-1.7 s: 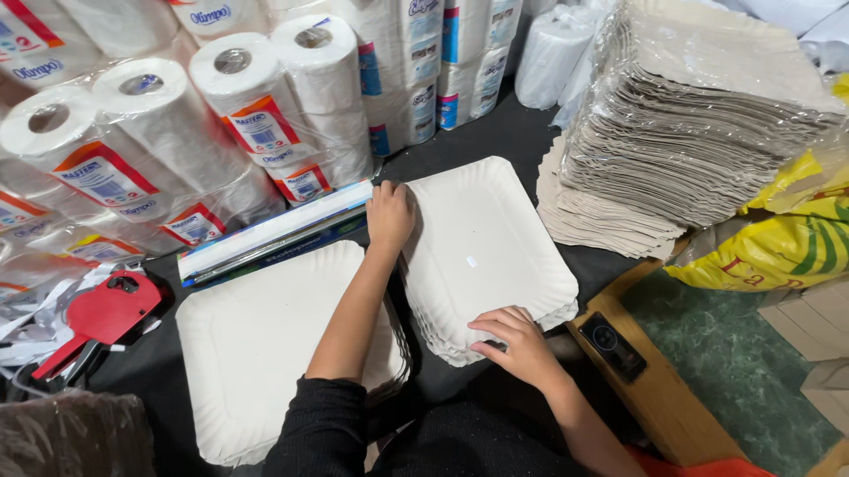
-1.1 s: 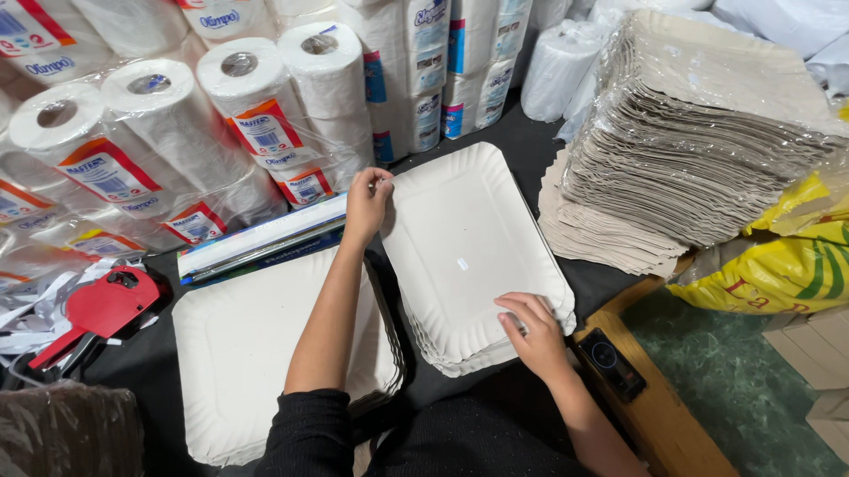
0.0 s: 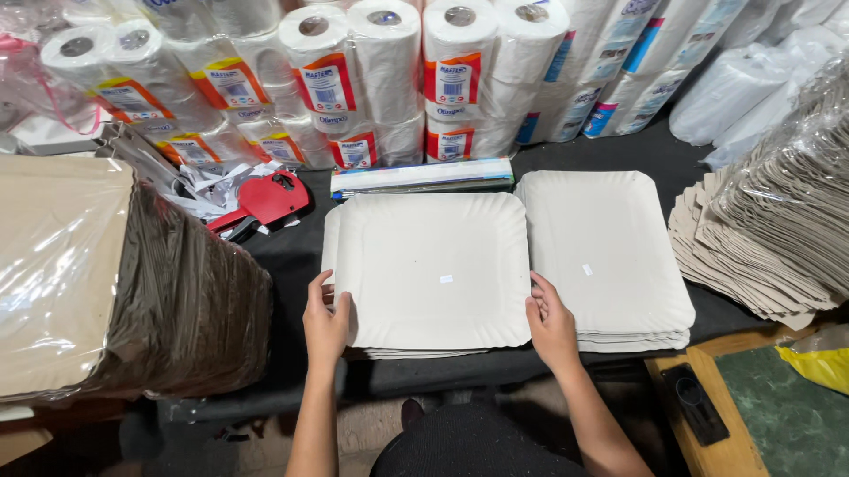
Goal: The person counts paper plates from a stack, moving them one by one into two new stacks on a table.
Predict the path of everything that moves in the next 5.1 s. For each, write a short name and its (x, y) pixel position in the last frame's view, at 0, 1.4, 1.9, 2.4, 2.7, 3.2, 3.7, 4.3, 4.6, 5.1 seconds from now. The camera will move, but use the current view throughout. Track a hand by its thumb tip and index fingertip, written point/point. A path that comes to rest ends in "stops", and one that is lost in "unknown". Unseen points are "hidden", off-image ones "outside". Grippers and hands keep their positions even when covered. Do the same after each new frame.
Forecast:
white rectangular paper plate: (432, 269) (410, 274) (413, 280) stops
white rectangular paper plate: (605, 252) (605, 252) (605, 252) (605, 252) (605, 252) (605, 252) (605, 252) (605, 252) (612, 258) (587, 211)
left hand: (343, 297)/(329, 273) (348, 273)/(341, 247) (448, 221)/(438, 202) (444, 231)/(437, 213) (443, 229)/(436, 212) (445, 232)/(438, 214) (480, 222)/(484, 203) (560, 197)/(556, 173) (556, 182)/(560, 176) (504, 141)/(508, 133)
right hand: (533, 301)/(536, 275) (494, 305)/(491, 279) (437, 365)/(426, 334) (440, 357)/(431, 316) (440, 354)/(431, 315) (443, 359)/(433, 319) (477, 337)/(481, 317) (602, 327)/(614, 318) (609, 322)/(628, 312) (638, 315)/(659, 302)

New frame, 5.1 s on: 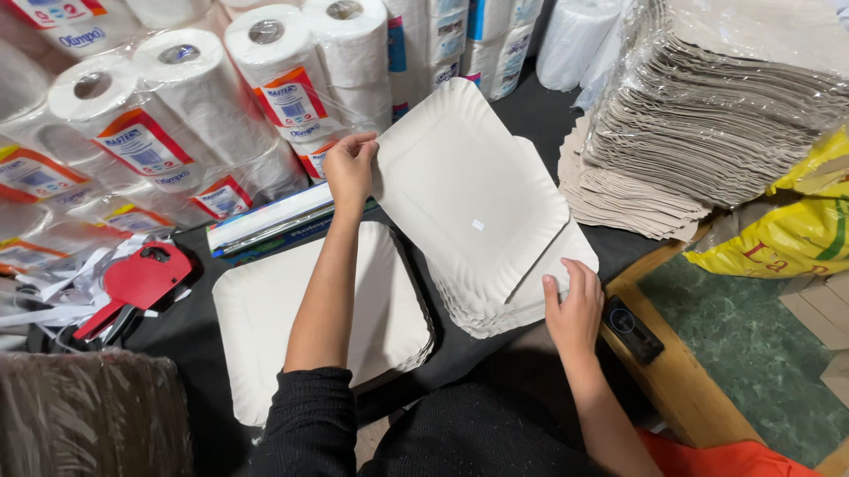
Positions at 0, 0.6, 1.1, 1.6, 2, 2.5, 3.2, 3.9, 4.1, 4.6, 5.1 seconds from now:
white rectangular paper plate: (470, 193) (409, 241) (326, 310) (321, 314) (322, 316) (322, 316) (307, 326) stops
white rectangular paper plate: (547, 272) (547, 272) (547, 272) (547, 272) (547, 272) (547, 272) (547, 272) (547, 272) (523, 217) (476, 206) (386, 279)
left hand: (373, 144)/(373, 134) (288, 245)/(276, 232) (240, 351)/(237, 357) (239, 355)/(228, 353) (240, 360)/(229, 356) (238, 361)/(225, 356) (389, 233)/(386, 220) (434, 179)/(430, 163) (426, 162)/(425, 159) (364, 190)/(363, 185) (301, 309)/(309, 306)
right hand: (546, 277)/(562, 259) (515, 268)/(507, 244) (421, 277)/(419, 259) (407, 286)/(409, 259) (407, 291)/(409, 263) (410, 294)/(412, 266) (531, 288)/(534, 276) (547, 293)/(547, 282) (556, 284)/(556, 271) (567, 275)/(568, 247) (502, 287)/(512, 253)

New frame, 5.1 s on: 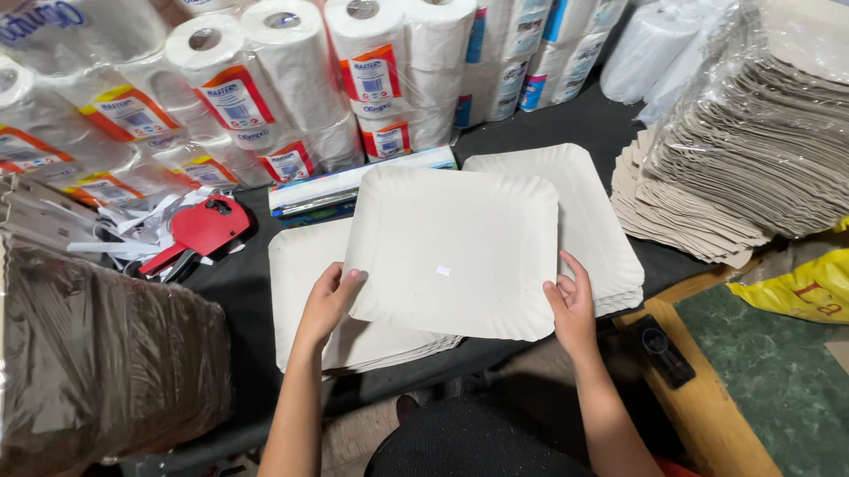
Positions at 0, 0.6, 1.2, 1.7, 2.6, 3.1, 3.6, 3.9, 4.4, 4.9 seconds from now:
white rectangular paper plate: (452, 253) (365, 285) stops
white rectangular paper plate: (586, 223) (586, 223) (586, 223) (586, 223) (586, 223) (586, 223) (586, 223) (632, 199) (561, 200) (388, 277)
left hand: (354, 275)/(360, 274) (280, 329)/(270, 313) (286, 326)/(274, 305) (299, 301)/(286, 279) (487, 197)/(486, 176) (490, 178)/(483, 159) (488, 172)/(485, 164) (486, 163)/(487, 157) (423, 157)/(425, 145) (319, 262)/(314, 245)
right hand: (550, 284)/(564, 252) (459, 285)/(462, 251) (451, 287)/(453, 257) (464, 294)/(465, 271) (593, 305)/(601, 293) (611, 303)/(619, 290) (612, 305)/(618, 290) (608, 309)/(620, 291) (590, 298)/(591, 279) (521, 283)/(536, 250)

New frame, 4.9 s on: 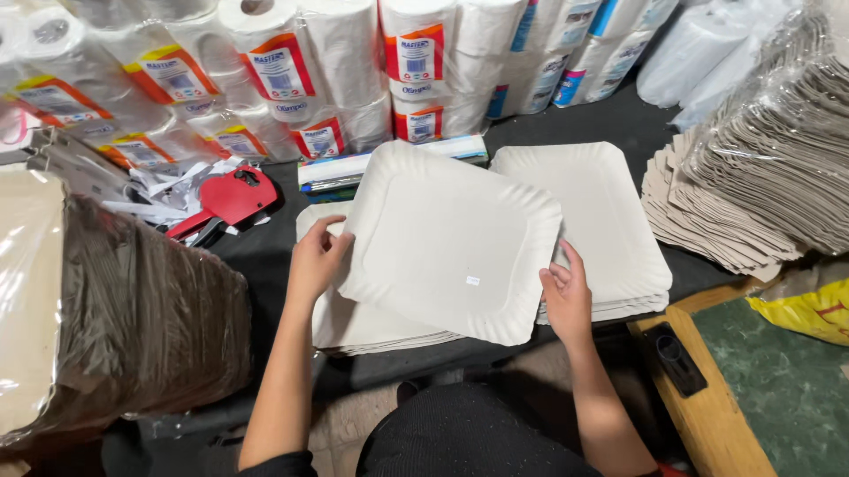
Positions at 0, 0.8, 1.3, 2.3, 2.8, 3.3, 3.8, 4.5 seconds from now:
white rectangular paper plate: (450, 242) (386, 270) (389, 268) (401, 266) stops
white rectangular paper plate: (594, 223) (594, 223) (594, 223) (594, 223) (594, 223) (594, 223) (582, 220) (546, 199)
left hand: (347, 237)/(343, 220) (304, 293)/(294, 280) (306, 285)/(296, 270) (495, 195)/(495, 181) (510, 175)/(505, 161) (503, 172)/(504, 156) (500, 155)/(502, 145) (449, 151)/(453, 147)
right hand: (546, 274)/(564, 243) (478, 256)/(468, 233) (481, 267)/(468, 250) (618, 279)/(628, 269) (636, 295)/(649, 283) (645, 289)/(665, 276) (642, 284)/(666, 267) (612, 272)/(630, 256)

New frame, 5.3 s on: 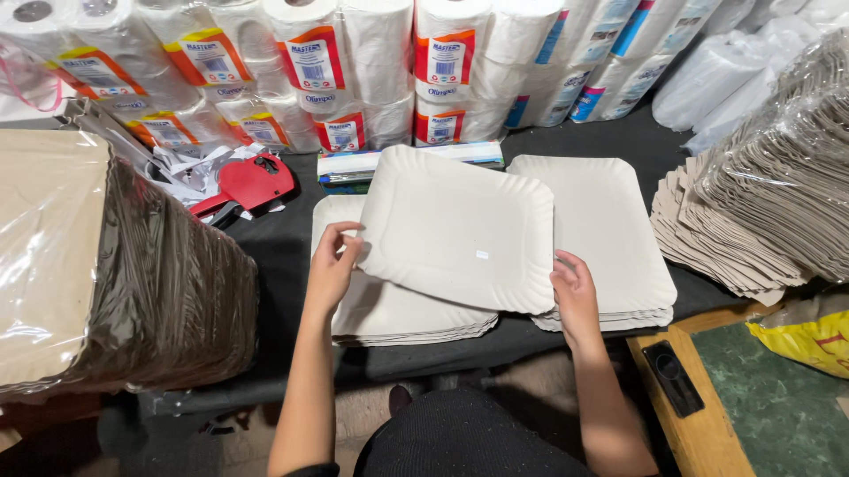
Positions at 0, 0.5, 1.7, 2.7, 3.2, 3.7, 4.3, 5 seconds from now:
white rectangular paper plate: (455, 231) (402, 256) (401, 262) (415, 261) stops
white rectangular paper plate: (600, 235) (600, 235) (600, 235) (600, 235) (600, 235) (595, 247) (568, 208) (447, 245)
left hand: (359, 240)/(359, 226) (322, 296)/(313, 289) (330, 295)/(309, 262) (505, 231)/(500, 207) (546, 190)/(545, 166) (536, 169)/(541, 165) (478, 161)/(476, 155) (351, 261)/(345, 233)
right hand: (557, 276)/(561, 253) (500, 269)/(492, 245) (494, 284)/(491, 255) (571, 302)/(576, 287) (618, 309)/(624, 298) (628, 304)/(633, 292) (623, 285)/(633, 271) (534, 285)/(537, 265)

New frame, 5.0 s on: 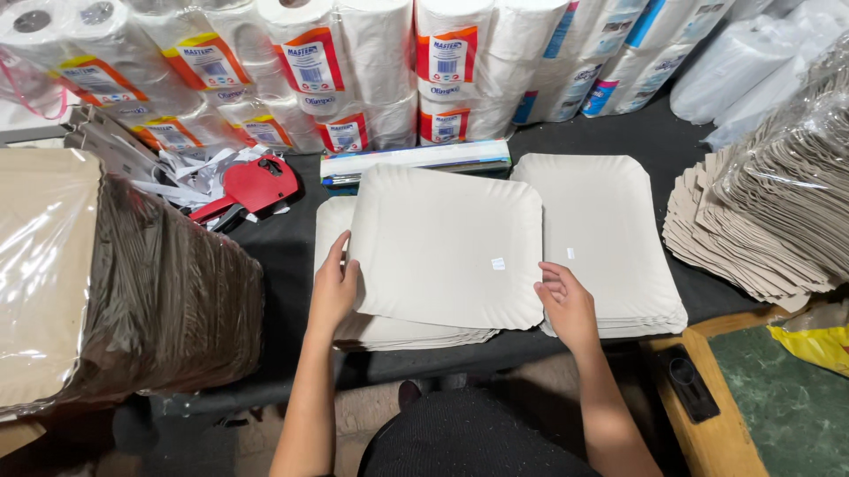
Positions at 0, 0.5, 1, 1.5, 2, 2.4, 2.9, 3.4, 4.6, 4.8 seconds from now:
white rectangular paper plate: (447, 246) (402, 271) (406, 263) (406, 262) (406, 263) stops
white rectangular paper plate: (600, 237) (600, 237) (600, 237) (600, 237) (600, 237) (600, 237) (600, 237) (600, 237) (560, 193) (518, 210)
left hand: (352, 262)/(346, 234) (316, 302)/(308, 281) (326, 288)/(317, 268) (325, 288)/(316, 266) (325, 294)/(316, 273) (331, 288)/(328, 263) (479, 231)/(484, 222) (556, 181)/(562, 156) (470, 145)/(479, 118) (419, 173)/(426, 143)
right hand: (538, 285)/(542, 264) (498, 287)/(497, 265) (499, 281)/(498, 261) (497, 280)/(499, 258) (497, 285)/(499, 263) (494, 297)/(498, 278) (564, 306)/(572, 290) (607, 325)/(620, 300) (619, 295)/(625, 278) (585, 291)/(598, 272)

